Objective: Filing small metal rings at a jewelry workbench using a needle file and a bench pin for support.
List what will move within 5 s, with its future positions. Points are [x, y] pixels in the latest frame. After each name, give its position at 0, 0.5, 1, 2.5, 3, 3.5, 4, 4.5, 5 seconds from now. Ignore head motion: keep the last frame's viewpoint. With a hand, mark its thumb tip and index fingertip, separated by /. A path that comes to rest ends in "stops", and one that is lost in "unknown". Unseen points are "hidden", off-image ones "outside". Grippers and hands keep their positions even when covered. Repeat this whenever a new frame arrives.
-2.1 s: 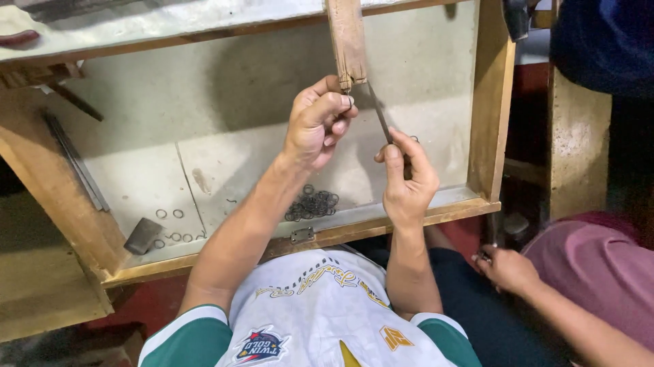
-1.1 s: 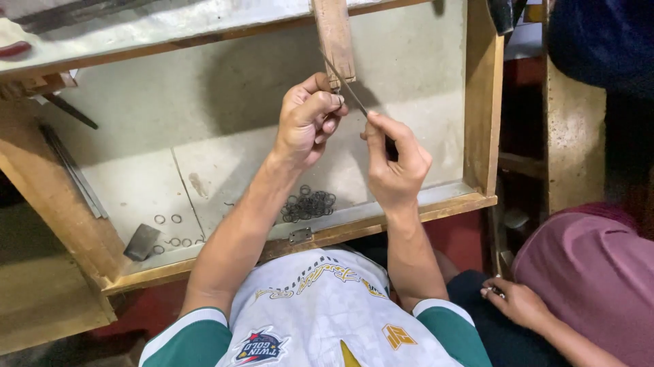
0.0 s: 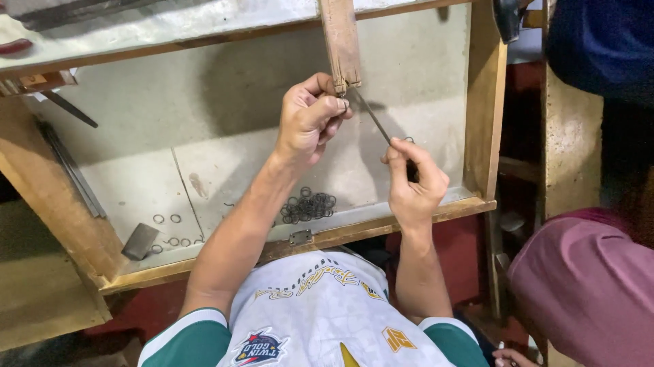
needle file: [379, 126] [351, 105] [342, 81] [425, 115] [410, 136] [375, 141] [416, 142] [511, 342] [512, 290]
small metal ring: hidden hidden hidden hidden hidden [355, 150] [340, 146] [352, 155] [346, 155]
left hand: [343, 104]/[337, 98] [342, 103]/[337, 100] [344, 100]/[333, 98] [332, 152]/[335, 143] [304, 202]/[313, 202] [354, 162]/[353, 146] [338, 154]/[335, 149] [351, 164]/[345, 168] [345, 161]/[341, 165]
right hand: [394, 147]/[391, 142] [373, 126]/[368, 121] [373, 112]/[362, 106] [436, 140]/[442, 133] [407, 153]/[422, 141] [370, 147]/[377, 143] [406, 146]/[394, 139] outside [544, 333]/outside

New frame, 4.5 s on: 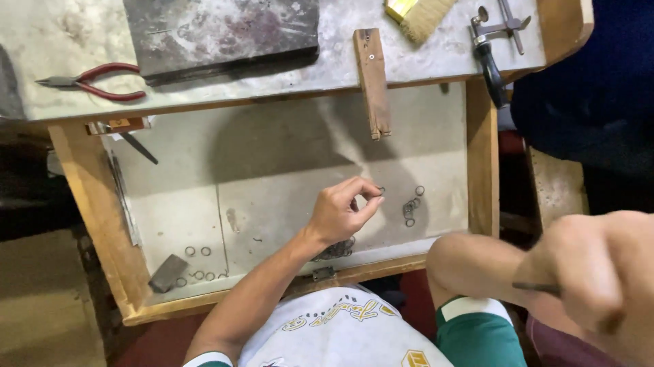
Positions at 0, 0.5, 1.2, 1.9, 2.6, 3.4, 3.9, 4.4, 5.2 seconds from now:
needle file: [542, 288] [533, 277] [443, 161] [433, 169] [400, 163] [404, 152] [424, 143] [402, 171] [390, 163]
small metal ring: [380, 190] [376, 190] [374, 176] [372, 184] [375, 177] [376, 168] [372, 151] stops
left hand: [379, 197]/[374, 201] [374, 195]/[371, 198] [376, 185]/[372, 178] [373, 193]/[367, 183] [372, 179]/[371, 172] [373, 168]/[373, 163] [372, 150]/[367, 147] stops
right hand: [559, 320]/outside [564, 304]/[649, 337] [440, 173]/[432, 168] [425, 180]/[421, 174] [382, 174]/[384, 176] [384, 165]/[386, 168] [413, 168]/[407, 159] [413, 191]/[412, 182] [408, 184]/[402, 177]

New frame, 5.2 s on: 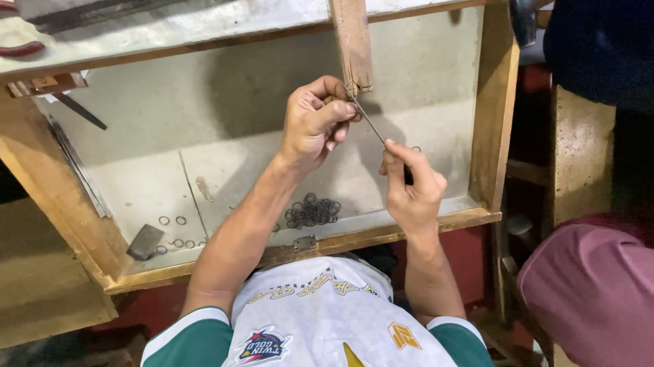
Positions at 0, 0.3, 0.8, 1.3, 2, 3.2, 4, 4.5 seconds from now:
needle file: [372, 126] [360, 85] [354, 78] [364, 108] [352, 97] [377, 104] [375, 134] [391, 118]
small metal ring: [354, 108] [354, 105] [354, 106] [353, 107] [354, 106] [360, 143] [353, 139] [349, 122]
left hand: [352, 107]/[348, 102] [353, 106]/[347, 101] [353, 105]/[346, 102] [353, 108]/[348, 103] [354, 106]/[348, 100] [355, 148]/[355, 135] [350, 141]/[344, 133] [350, 121]/[346, 114]
right hand: [394, 152]/[386, 145] [387, 125]/[378, 116] [379, 117]/[375, 107] [390, 132]/[383, 126] [382, 122]/[376, 113] [366, 141]/[364, 141] [356, 144]/[361, 146] [379, 136]/[379, 136]

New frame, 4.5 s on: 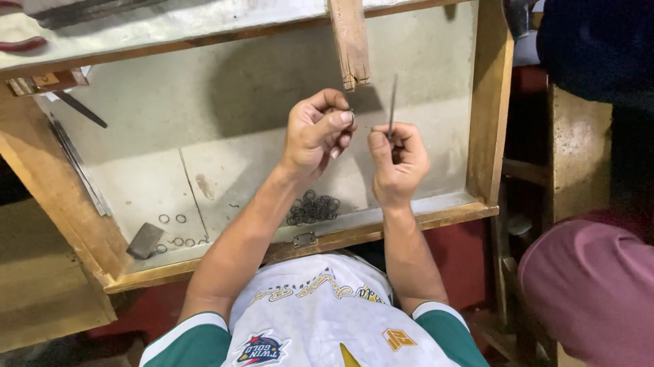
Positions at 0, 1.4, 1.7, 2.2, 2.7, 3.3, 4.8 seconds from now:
needle file: [391, 112] [388, 121] [385, 122] [374, 118] [375, 121] [370, 114] [353, 86]
small metal ring: [349, 116] [351, 100] stops
left hand: [350, 115]/[346, 108] [349, 98]/[344, 96] stops
right hand: [379, 130]/[379, 130] [404, 146]/[402, 134] [401, 148]/[399, 136] [395, 145]/[388, 135] [396, 149]/[387, 140] [390, 137]/[383, 127] [376, 120]/[371, 108]

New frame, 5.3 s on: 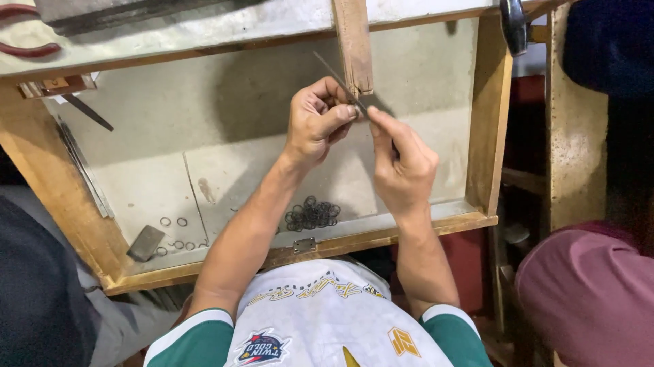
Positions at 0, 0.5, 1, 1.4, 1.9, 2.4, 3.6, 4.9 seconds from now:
needle file: [347, 92] [385, 128] [418, 127] [409, 139] [431, 104] [432, 136] [401, 92] [364, 115]
small metal ring: hidden hidden hidden hidden [369, 154] [363, 158] [355, 123] [354, 110]
left hand: [356, 108]/[348, 105] [356, 107]/[348, 103] [318, 194]/[322, 191] [315, 217]/[322, 212] [363, 162]/[362, 160] [357, 160]/[358, 145] [353, 121]/[349, 113] [354, 109]/[351, 104]
right hand: [376, 119]/[368, 108] [398, 147]/[394, 136] [426, 155]/[431, 148] [413, 166]/[423, 162] [383, 153]/[379, 141] [367, 167]/[375, 162] [347, 126]/[353, 126] [384, 140]/[378, 135]

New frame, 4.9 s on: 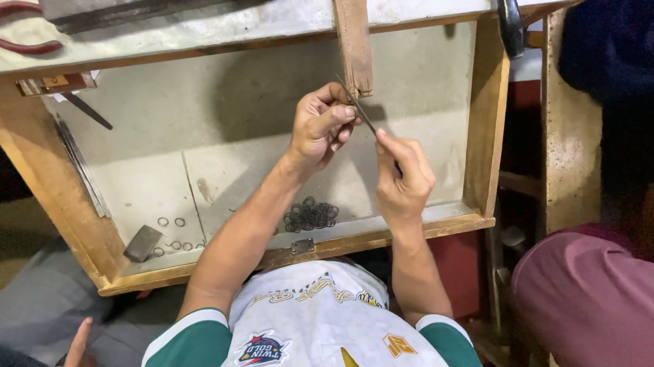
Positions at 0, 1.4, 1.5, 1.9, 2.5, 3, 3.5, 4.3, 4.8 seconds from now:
needle file: [363, 114] [396, 111] [382, 94] [373, 84] [386, 101] [393, 104] [375, 136] [376, 132] [365, 108]
small metal ring: [353, 110] [358, 123] [361, 126] [364, 130] [358, 128] [351, 112] stops
left hand: [352, 109]/[350, 104] [356, 121]/[346, 111] [357, 129]/[354, 117] [361, 131]/[363, 120] [356, 131]/[350, 122] [351, 112]/[348, 110] stops
right hand: [382, 139]/[376, 134] [380, 140]/[385, 129] [373, 125]/[372, 117] [373, 127]/[362, 125] [366, 133]/[368, 134] [381, 135]/[380, 130] [390, 159]/[386, 148] [393, 157]/[388, 149] [383, 137]/[378, 127]

